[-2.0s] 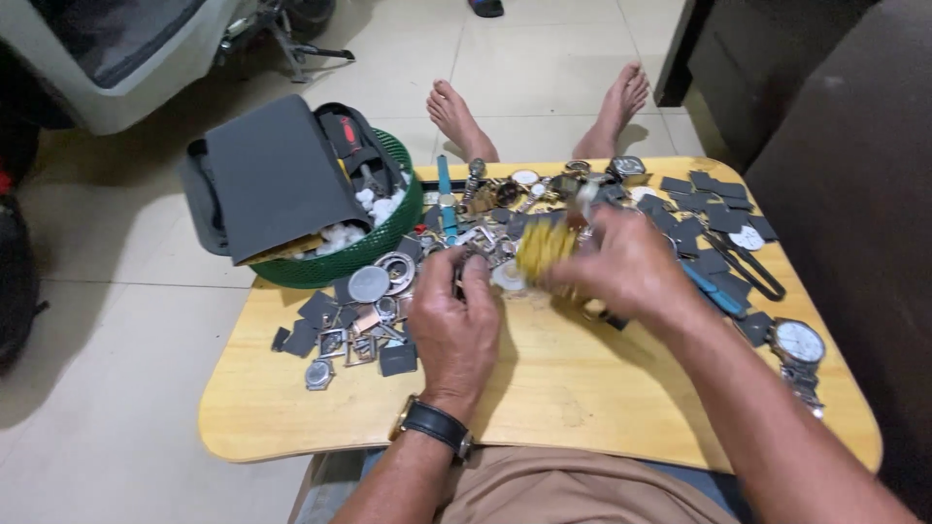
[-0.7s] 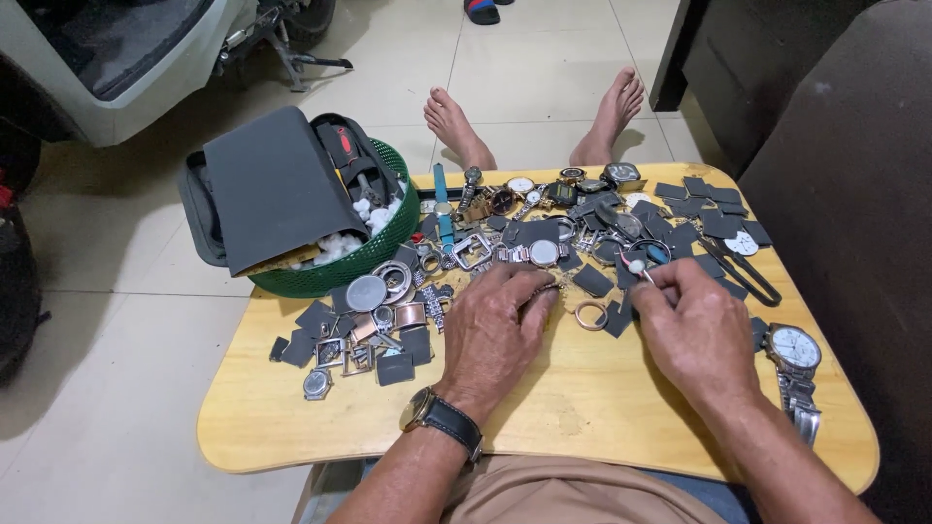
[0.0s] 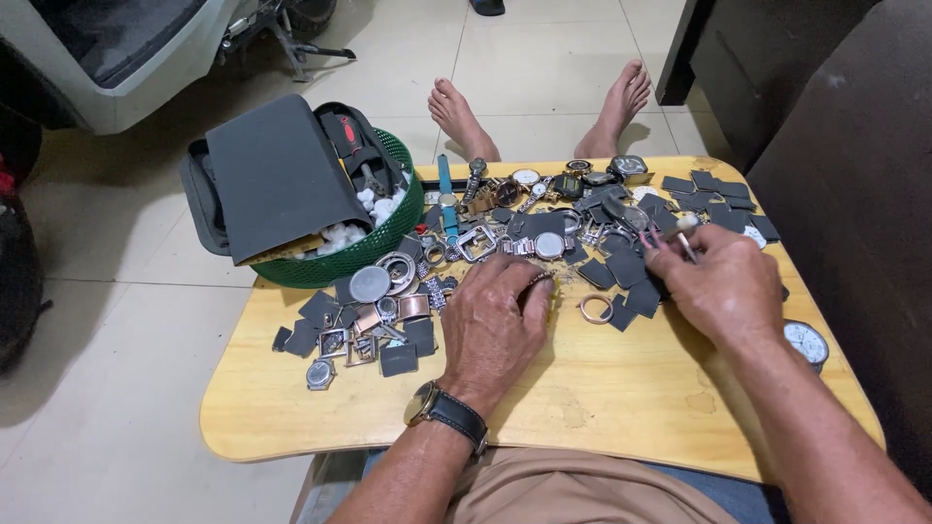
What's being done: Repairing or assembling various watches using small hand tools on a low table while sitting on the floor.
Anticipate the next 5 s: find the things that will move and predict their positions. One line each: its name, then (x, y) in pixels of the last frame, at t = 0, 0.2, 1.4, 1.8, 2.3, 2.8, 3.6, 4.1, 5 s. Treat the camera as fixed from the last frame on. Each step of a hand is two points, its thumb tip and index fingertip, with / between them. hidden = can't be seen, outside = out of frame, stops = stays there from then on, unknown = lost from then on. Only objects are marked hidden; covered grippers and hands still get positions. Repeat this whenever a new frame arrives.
small watchmaker's hammer: (686, 245) (699, 234) (481, 215) (482, 201) (520, 188) (525, 192) (535, 201) (633, 283) (635, 273)
square silver watch case frame: (476, 243) (476, 243) (476, 243) (476, 243) hidden hidden (520, 223) (529, 223) (529, 223)
right hand: (656, 258)/(667, 262) (667, 248)/(685, 244) (486, 238)/(489, 236) (487, 225)/(475, 205) (523, 204)/(517, 203) (470, 251)/(473, 249) (524, 230)/(533, 229) (597, 238)/(585, 231) (594, 246)/(599, 255)

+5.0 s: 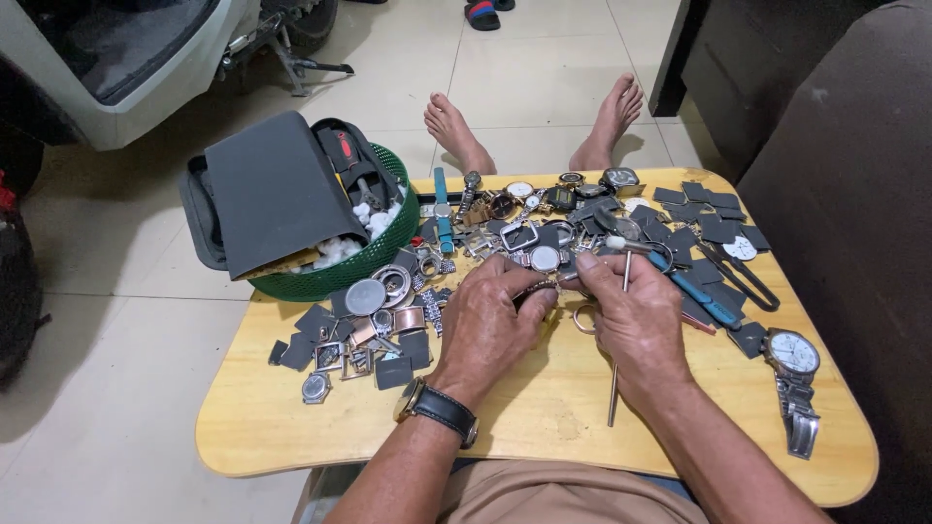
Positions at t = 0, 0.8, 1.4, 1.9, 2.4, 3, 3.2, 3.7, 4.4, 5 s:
small watchmaker's hammer: (625, 284) (627, 281) (622, 282) (604, 301) (602, 300) (632, 280) stops
silver metal link watch band: (537, 287) (538, 287) (523, 257) (536, 299) (534, 285) (531, 288) (536, 287) (540, 288) stops
left hand: (547, 299)/(548, 288) (546, 298)/(550, 288) (547, 269)/(550, 272) (542, 278)/(550, 286) (530, 296)/(544, 291) (531, 291)/(537, 279) (541, 291)/(542, 278) (544, 295)/(551, 279) stops
right hand: (584, 258)/(590, 267) (586, 255)/(594, 263) (578, 272)/(583, 269) (552, 295)/(546, 271) (556, 290)/(555, 275) (585, 253)/(597, 257) stops

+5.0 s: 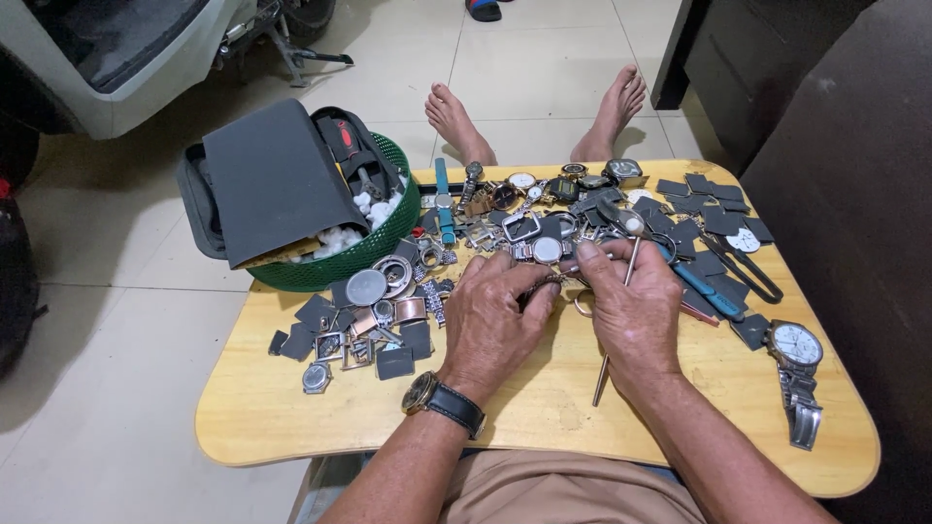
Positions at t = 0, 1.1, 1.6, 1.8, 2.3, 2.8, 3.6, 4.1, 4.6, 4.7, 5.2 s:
small watchmaker's hammer: (631, 269) (565, 236) (592, 216) (600, 210) (594, 217) (590, 230) (594, 213) (611, 235) (582, 243) stops
right hand: (589, 249)/(603, 247) (540, 247)/(546, 253) (602, 236)/(592, 241) (615, 230)/(606, 230) (607, 232)/(598, 230) (606, 245)/(594, 245) (608, 233)/(604, 225) (561, 253)/(589, 235) (552, 250)/(555, 260) (547, 249)/(555, 261) (543, 247)/(558, 263)

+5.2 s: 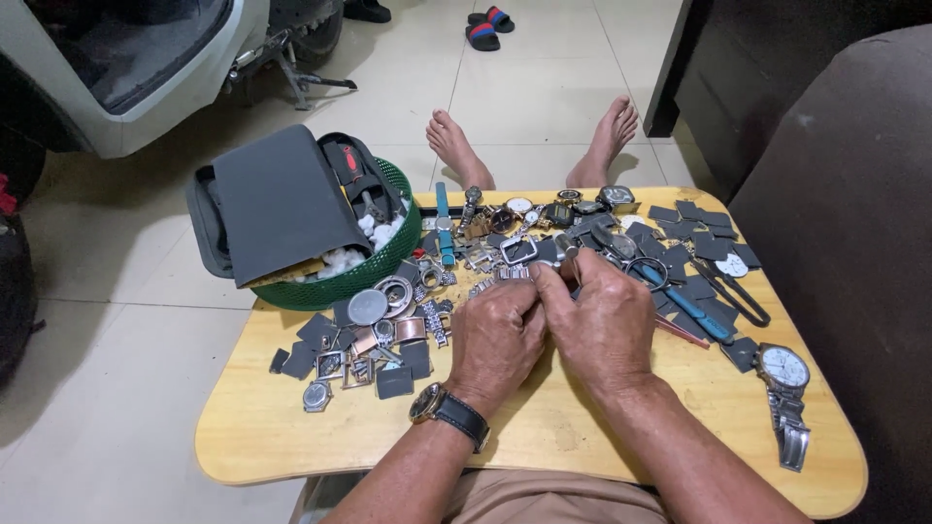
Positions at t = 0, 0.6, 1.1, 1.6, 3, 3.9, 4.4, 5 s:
small watchmaker's hammer: (572, 265) (585, 246) (582, 263) (580, 250) (569, 294) (581, 273) (613, 270) (619, 274)
left hand: (543, 297)/(544, 315) (550, 291)/(554, 294) (550, 298)/(552, 294) (549, 298)/(552, 295) (550, 284)/(549, 286) (550, 299)/(549, 298) (554, 297)/(550, 284) (556, 303)/(553, 291)
right hand: (541, 271)/(556, 286) (596, 270)/(586, 267) (597, 289)/(594, 286) (593, 276)/(589, 276) (559, 319)/(563, 319) (548, 282)/(548, 268) (570, 260)/(572, 261) (579, 269)/(580, 268)

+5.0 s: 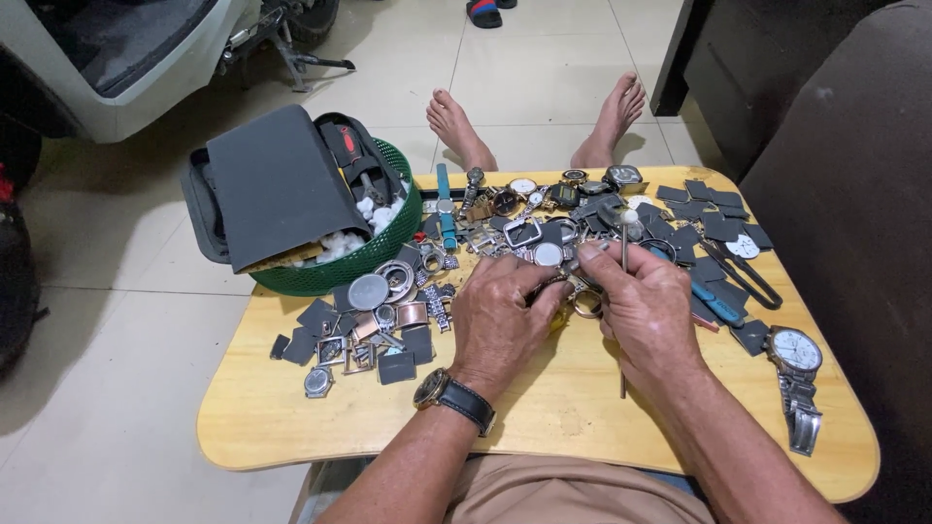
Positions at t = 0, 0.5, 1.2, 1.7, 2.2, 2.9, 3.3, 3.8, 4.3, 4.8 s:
small watchmaker's hammer: (625, 255) (621, 258) (584, 252) (600, 234) (589, 245) (576, 273) (574, 276) (603, 243) (626, 248) (618, 252)
right hand: (583, 250)/(584, 249) (579, 254)/(582, 249) (557, 260)/(564, 260) (613, 247)/(598, 257) (602, 261)/(594, 254) (562, 294)/(555, 282) (559, 300)/(558, 284) (561, 251)/(575, 260) (586, 242)/(588, 255) (572, 242)/(578, 253)

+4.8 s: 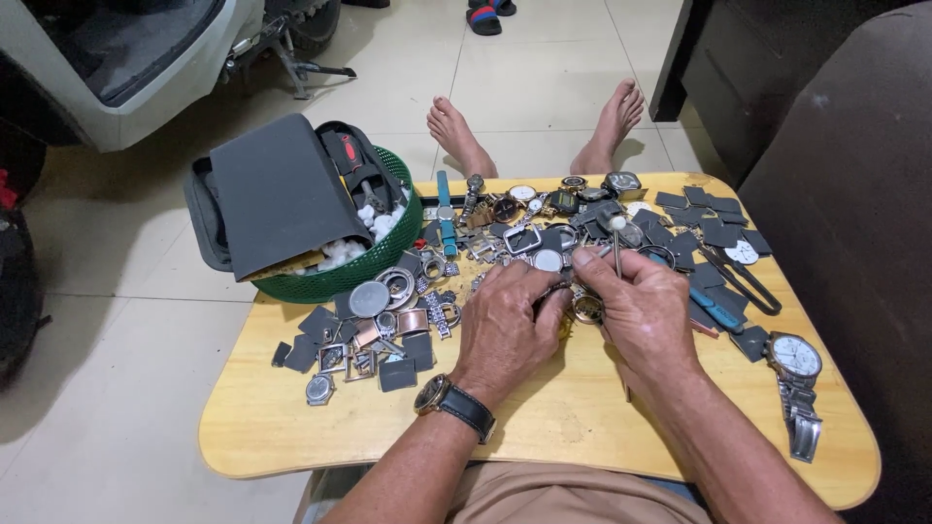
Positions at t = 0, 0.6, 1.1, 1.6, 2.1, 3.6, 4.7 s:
small watchmaker's hammer: (617, 259) (618, 262) (619, 262) (597, 260) (604, 256) (613, 261) (590, 255)
right hand: (572, 250)/(578, 260) (581, 255)/(584, 262) (585, 261)/(587, 267) (567, 257)/(572, 271) (578, 255)/(578, 265) (583, 263)/(588, 249) (549, 271)/(581, 268)

